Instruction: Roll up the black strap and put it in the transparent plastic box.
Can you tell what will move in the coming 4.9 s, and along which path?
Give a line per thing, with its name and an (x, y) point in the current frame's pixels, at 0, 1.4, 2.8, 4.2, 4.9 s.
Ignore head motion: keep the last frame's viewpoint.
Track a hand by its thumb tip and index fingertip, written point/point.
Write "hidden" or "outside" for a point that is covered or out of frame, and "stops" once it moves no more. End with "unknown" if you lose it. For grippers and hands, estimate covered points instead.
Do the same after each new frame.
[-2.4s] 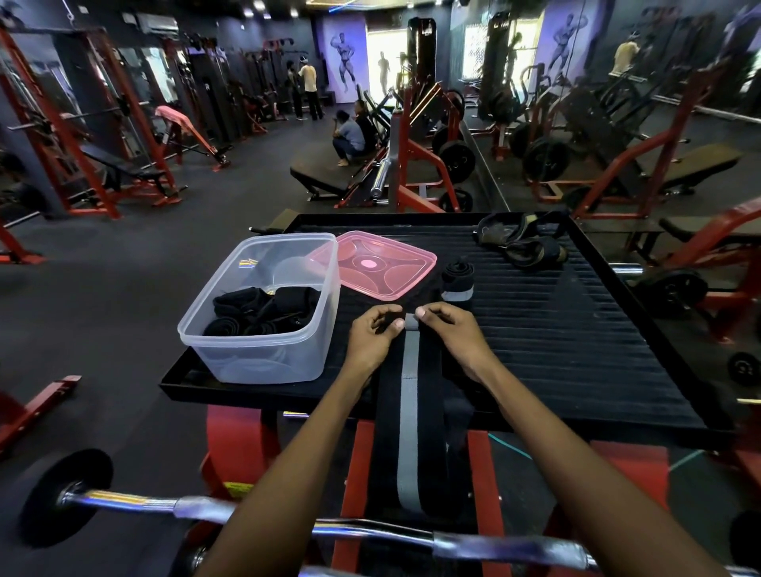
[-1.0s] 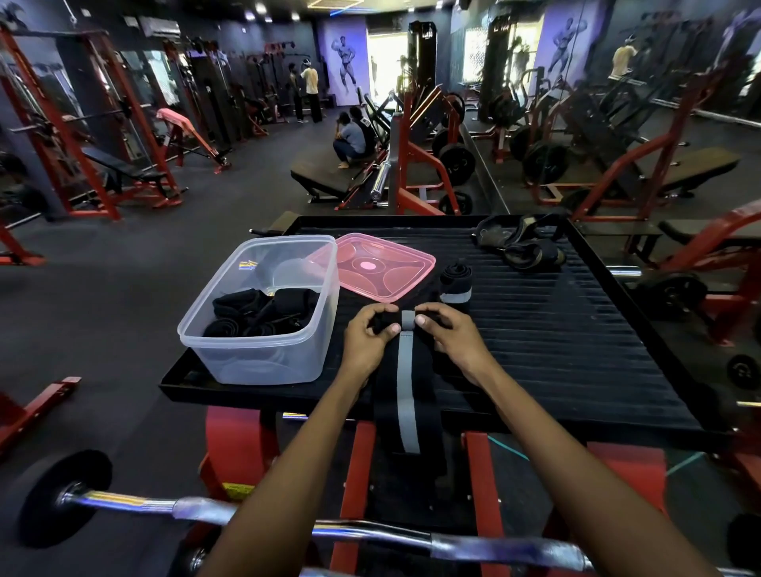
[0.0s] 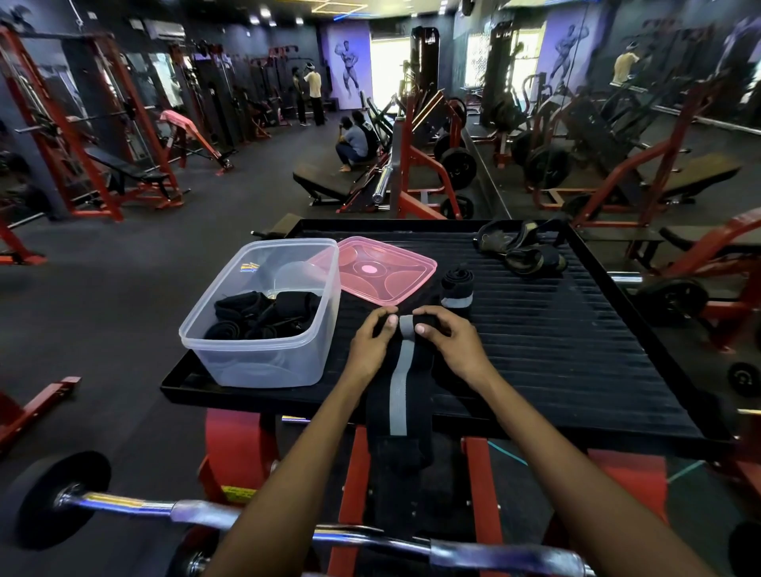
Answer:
black strap with grey stripe: (403, 351) (414, 347) (398, 323) (428, 351) (407, 332)
left hand: (396, 322)/(399, 314) (399, 318)/(399, 321) (382, 318)/(383, 303) (438, 368)/(428, 326) (410, 334)/(399, 308)
right hand: (417, 327)/(413, 313) (423, 322)/(420, 313) (420, 344)/(402, 307) (448, 307)/(438, 300) (434, 302)/(463, 272)

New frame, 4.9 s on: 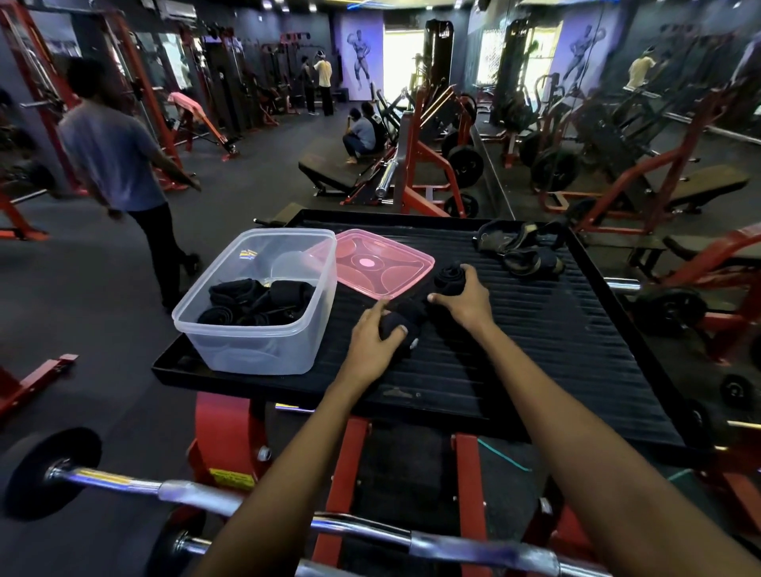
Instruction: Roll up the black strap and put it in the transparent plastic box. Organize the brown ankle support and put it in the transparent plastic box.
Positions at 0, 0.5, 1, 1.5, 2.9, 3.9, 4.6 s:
black strap with grey stripe: (400, 327) (396, 310) (251, 218) (262, 265) stops
rolled black strap with grey stripe: (449, 283) (447, 293) (312, 215) (284, 263) (295, 269) stops
brown ankle support: (531, 262) (531, 262) (531, 262) (531, 262) (531, 262) (518, 272) (487, 330)
brown ankle support: (504, 239) (504, 239) (504, 239) (504, 239) (504, 239) (504, 239) (497, 277)
left hand: (402, 330)/(393, 303) (407, 333)/(394, 290) (266, 237)/(244, 187) (260, 278)/(261, 258) (396, 262)/(404, 257) (480, 297)/(469, 286) (490, 314)/(464, 283)
right hand: (428, 300)/(459, 271) (427, 309)/(451, 276) (295, 242)/(310, 199) (291, 275)/(284, 252) (411, 260)/(416, 252) (521, 288)/(514, 267) (499, 299)/(483, 276)

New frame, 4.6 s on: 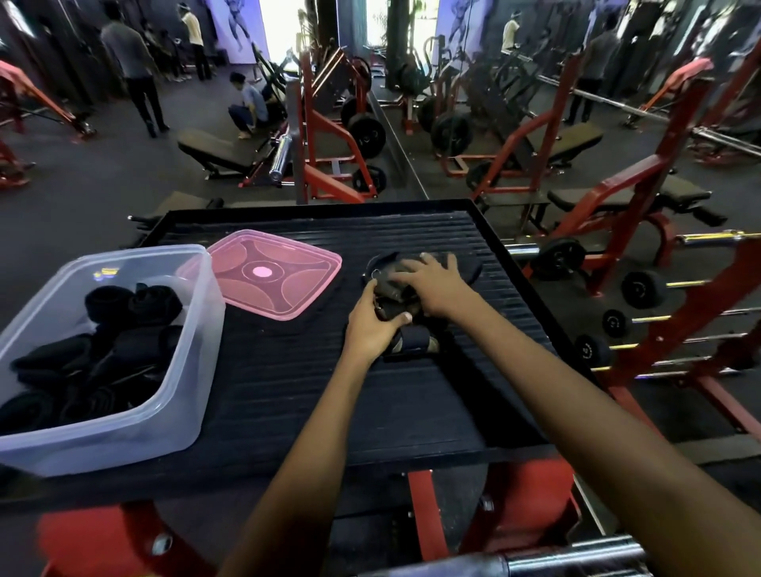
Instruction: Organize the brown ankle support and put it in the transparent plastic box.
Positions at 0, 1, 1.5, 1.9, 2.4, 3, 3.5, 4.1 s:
brown ankle support: (408, 333) (370, 374) (345, 363) (346, 349) (353, 343) (340, 342) (342, 328) (351, 343)
brown ankle support: (410, 276) (443, 371) stops
left hand: (408, 316)/(376, 283) (319, 351)/(324, 331) (335, 352)/(318, 325) (325, 344)/(327, 319) (321, 376)/(344, 355) (343, 333)/(312, 363) (339, 346)/(310, 315) (319, 331)/(310, 305)
right hand: (416, 297)/(396, 273) (363, 365)/(388, 355) (361, 302)/(366, 325) (341, 278)/(345, 272) (366, 254)/(365, 241) (344, 259)/(341, 236) (355, 270)/(355, 255) (341, 297)/(331, 288)

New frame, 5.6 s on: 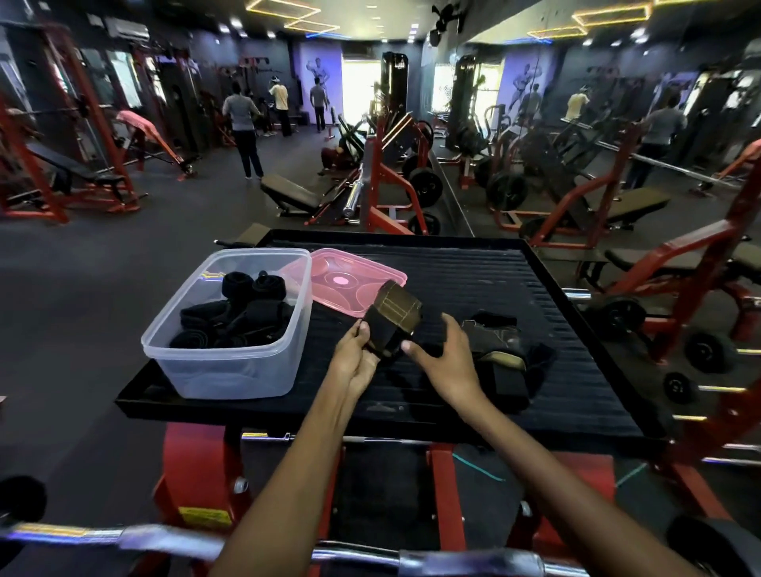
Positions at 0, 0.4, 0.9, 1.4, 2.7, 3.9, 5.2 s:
brown ankle support: (391, 316) (364, 338) (331, 358) (328, 354) stops
brown ankle support: (499, 355) (499, 355) (499, 355) (499, 355) (466, 337) (453, 339) (473, 334)
left hand: (371, 323)/(383, 313) (350, 361)/(331, 331) (338, 378)/(307, 356) (340, 376)/(298, 347) (465, 352)/(434, 308) (421, 335)/(406, 311) (474, 346)/(477, 318)
right hand: (397, 345)/(422, 320) (366, 372)/(364, 331) (349, 378)/(344, 335) (347, 376)/(348, 333) (469, 299)/(462, 315) (493, 335)/(494, 328) (532, 294)/(548, 248)

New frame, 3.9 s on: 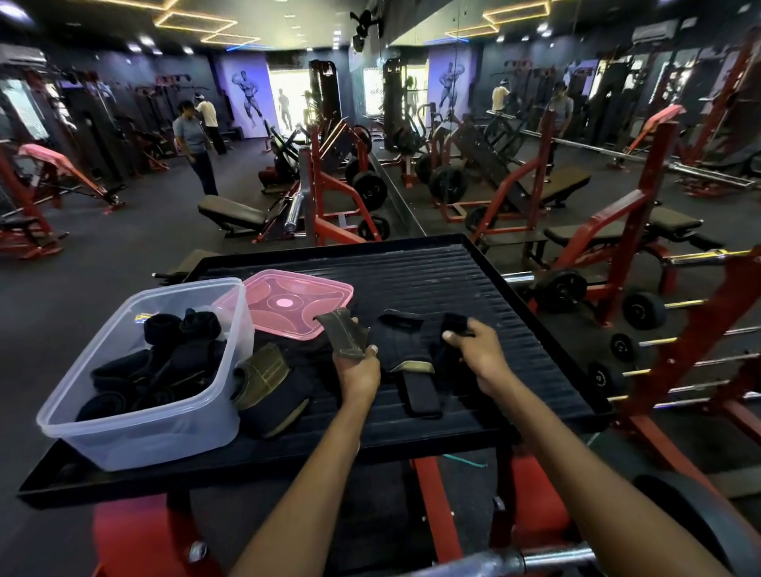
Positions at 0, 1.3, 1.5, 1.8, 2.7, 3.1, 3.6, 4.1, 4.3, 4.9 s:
brown ankle support: (402, 349) (418, 343) (414, 342) (424, 344) (421, 352) (416, 354) (415, 351) (411, 350) (409, 352) (411, 357)
left hand: (372, 349)/(354, 326) (424, 353)/(423, 324) (433, 355)/(436, 337) (434, 348)/(438, 341) (399, 327)/(391, 314) (391, 338)/(402, 321) (405, 338)/(396, 321) (398, 326)/(398, 313) (401, 328)/(400, 316) (395, 337)/(403, 329)
right hand: (443, 337)/(442, 330) (470, 293)/(479, 244) (463, 284)/(474, 235) (495, 271)/(490, 253) (493, 260)/(471, 274) (433, 331)/(430, 325) (437, 315)/(433, 311) (422, 318)/(428, 316) (429, 311)/(423, 315) (418, 330)/(435, 323)

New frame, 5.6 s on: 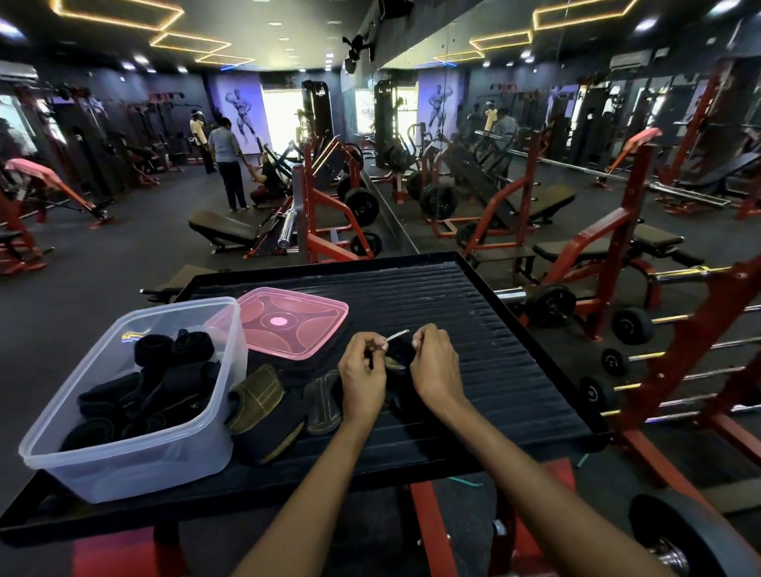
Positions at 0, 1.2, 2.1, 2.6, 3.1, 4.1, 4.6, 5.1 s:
brown ankle support: (400, 369) (415, 371) (419, 369) (421, 376) (413, 372) (396, 344) (410, 363) (381, 367)
left hand: (376, 351)/(386, 346) (408, 353)/(409, 341) (403, 349)/(403, 353) (397, 366)/(407, 349) (386, 365)/(393, 346) (388, 354)/(399, 361) (380, 335)/(398, 344) (341, 339)/(338, 340)
right hand: (420, 346)/(416, 338) (417, 312)/(416, 316) (458, 286)/(453, 281) (461, 261)/(455, 260) (465, 317)/(469, 332) (425, 345)/(442, 348) (430, 321)/(400, 343) (435, 379)/(422, 369)

